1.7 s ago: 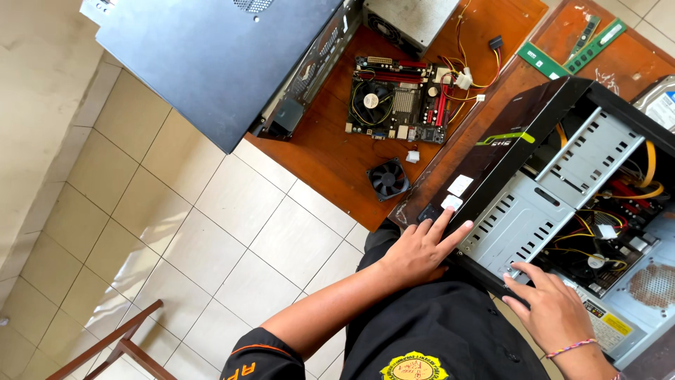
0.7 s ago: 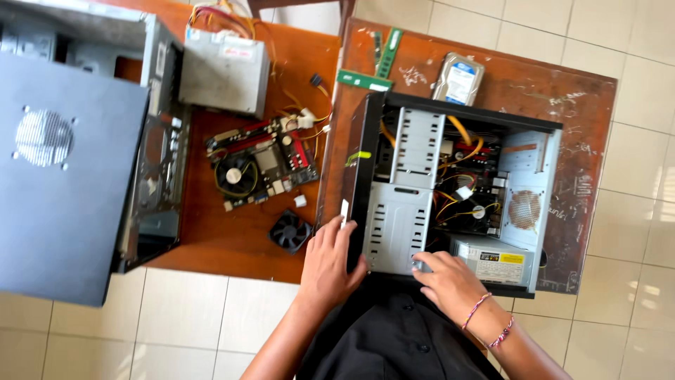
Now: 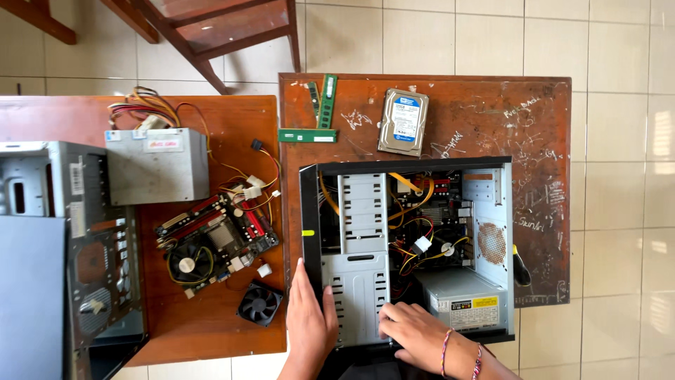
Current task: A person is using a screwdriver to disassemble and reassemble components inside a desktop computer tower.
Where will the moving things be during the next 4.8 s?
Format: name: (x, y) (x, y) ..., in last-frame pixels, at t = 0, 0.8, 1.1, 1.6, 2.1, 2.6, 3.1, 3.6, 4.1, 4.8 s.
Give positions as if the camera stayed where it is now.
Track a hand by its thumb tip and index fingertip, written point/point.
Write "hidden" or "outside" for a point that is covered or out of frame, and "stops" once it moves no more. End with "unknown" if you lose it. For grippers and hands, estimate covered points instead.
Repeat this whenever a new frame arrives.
left hand: (329, 289)/(300, 262) (336, 285)/(309, 258) (340, 285)/(314, 257) (342, 284)/(314, 258) (337, 287)/(309, 260) (333, 290)/(306, 261) (328, 294)/(302, 262) (327, 304)/(297, 269) outside (281, 325)/(247, 306)
right hand: (397, 355)/(388, 340) (428, 320)/(416, 281) (435, 329)/(422, 288) (437, 336)/(418, 295) (411, 322)/(399, 300) (390, 319)/(408, 306) (385, 318)/(411, 310) (378, 317)/(414, 315) (290, 353)/(266, 305) (360, 325)/(354, 304)

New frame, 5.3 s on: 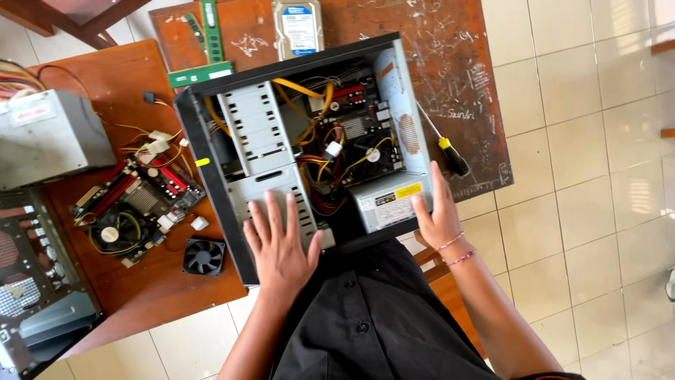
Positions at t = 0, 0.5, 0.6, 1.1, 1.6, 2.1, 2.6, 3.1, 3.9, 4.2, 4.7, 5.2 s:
black case fan: (204, 256) (204, 256) (204, 256) (199, 257) (195, 258) (206, 242) (165, 296) (155, 331) (323, 267) (348, 260) (405, 221) (411, 202)
left hand: (321, 232)/(290, 196) (332, 230)/(292, 191) (332, 228)/(292, 190) (325, 229)/(295, 192) (199, 280)/(183, 285) (221, 254)/(168, 250) (164, 322)/(123, 307) outside/(113, 311) (293, 335)/(344, 244) (338, 309)/(379, 239) (450, 258)/(407, 198) (425, 239)/(394, 184)
right hand: (416, 196)/(431, 164) (434, 188)/(426, 164) (449, 169)/(431, 160) (419, 175)/(406, 161) (416, 157)/(415, 143) (419, 154)/(418, 142) unknown

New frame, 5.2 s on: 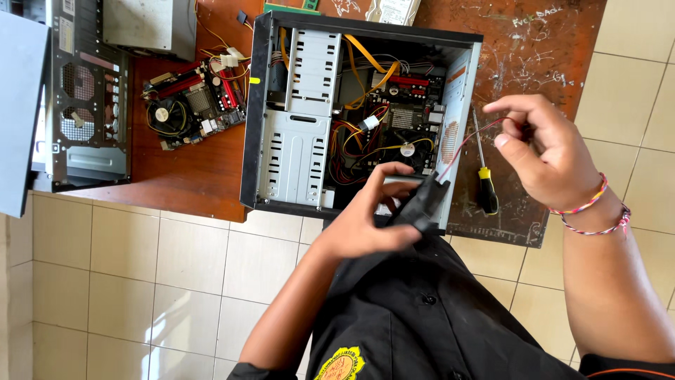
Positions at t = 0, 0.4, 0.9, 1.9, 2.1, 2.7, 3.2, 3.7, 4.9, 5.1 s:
black case fan: (422, 207) (380, 207) (408, 152) (424, 150) (427, 144) (426, 142) (436, 135) (434, 143) (439, 140) (441, 144)
left hand: (412, 235)/(409, 175) (355, 186)/(410, 181) (399, 138)/(372, 125) (416, 111)/(421, 151) (410, 110)/(409, 128) (424, 167)/(436, 112) (436, 116)/(423, 118) (440, 137)/(425, 126) (440, 131)/(429, 132) (442, 133)/(433, 136)
right hand: (503, 137)/(490, 112) (434, 174)/(418, 161) (425, 170)/(434, 165) (412, 180)/(417, 129) (424, 168)/(431, 118) (447, 159)/(457, 115) (433, 159)/(439, 115) (492, 120)/(480, 109) (457, 162)/(460, 155) (456, 168)/(460, 160)

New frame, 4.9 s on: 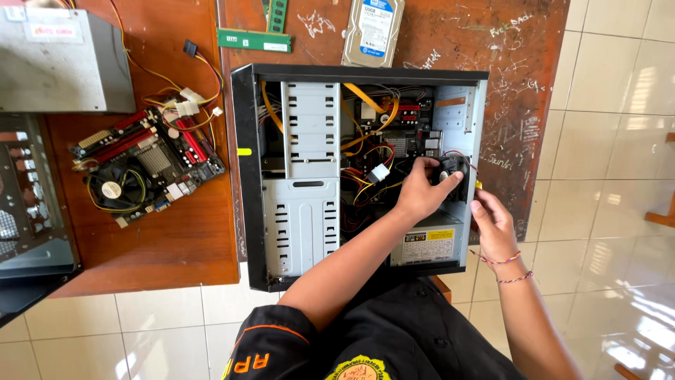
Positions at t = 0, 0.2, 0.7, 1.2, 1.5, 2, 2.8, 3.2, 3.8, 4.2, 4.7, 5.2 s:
black case fan: (452, 177) (455, 181) (455, 181) (461, 178) (472, 175) (441, 180) (419, 186) (439, 189) (435, 186) (433, 183) hidden hidden
small metal screw: hidden hidden hidden hidden (485, 148) (476, 159) (483, 169) (491, 170) (492, 169) (497, 168) stops
left hand: (457, 173)/(437, 165) (459, 174)/(442, 169) (480, 181)/(453, 172) (486, 172)/(451, 171) (490, 162)/(464, 168) (445, 167)/(440, 164) (415, 181)/(417, 175) (432, 181)/(434, 167) (433, 179)/(436, 172) (430, 180)/(433, 173) (443, 179)/(444, 171) (437, 178)/(439, 169)
right hand: (473, 198)/(472, 188) (470, 201)/(470, 190) (518, 168)/(522, 162) (496, 147)/(496, 145) (486, 153)/(485, 145) (479, 162)/(475, 158) (487, 170)/(484, 166) (494, 170)/(491, 166) (495, 170)/(493, 167) (500, 170)/(496, 166) stops

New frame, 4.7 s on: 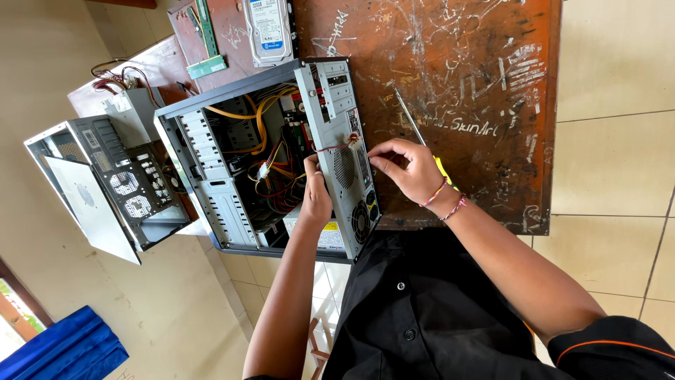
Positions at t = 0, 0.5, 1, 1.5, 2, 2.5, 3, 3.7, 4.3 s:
small metal screw: (367, 157) (367, 159) (366, 159) (357, 160) (347, 160) (359, 159) (361, 156) (334, 149) (331, 151)
left hand: (319, 173)/(332, 162) (316, 173)/(329, 161) (311, 158)/(327, 156) (312, 158)/(330, 153) (310, 159)/(328, 153) (308, 158)/(321, 152) (307, 157)/(324, 152) (310, 157)/(326, 152) (310, 164)/(322, 158)
right hand: (371, 159)/(368, 155) (370, 162)/(368, 158) (370, 162)/(367, 157) (368, 163)/(364, 153) (351, 163)/(349, 156) (361, 162)/(360, 154) (363, 159)/(362, 151) (339, 150)/(335, 147) (335, 152)/(333, 152)

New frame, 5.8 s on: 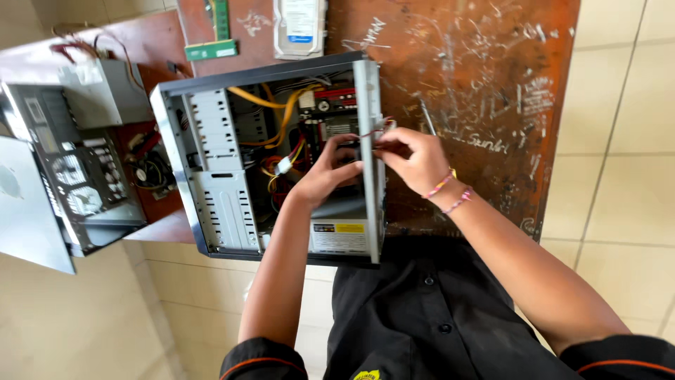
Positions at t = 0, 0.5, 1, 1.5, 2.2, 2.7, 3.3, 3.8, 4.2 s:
black case fan: (354, 167) (372, 167) (368, 165) stops
right hand: (377, 152)/(374, 142) (408, 148)/(416, 127) (421, 147)/(439, 124) (411, 148)/(432, 125) (412, 148)/(431, 125) (405, 150)/(420, 120) (401, 153)/(413, 131) (411, 149)/(417, 114) (396, 147)/(403, 137)

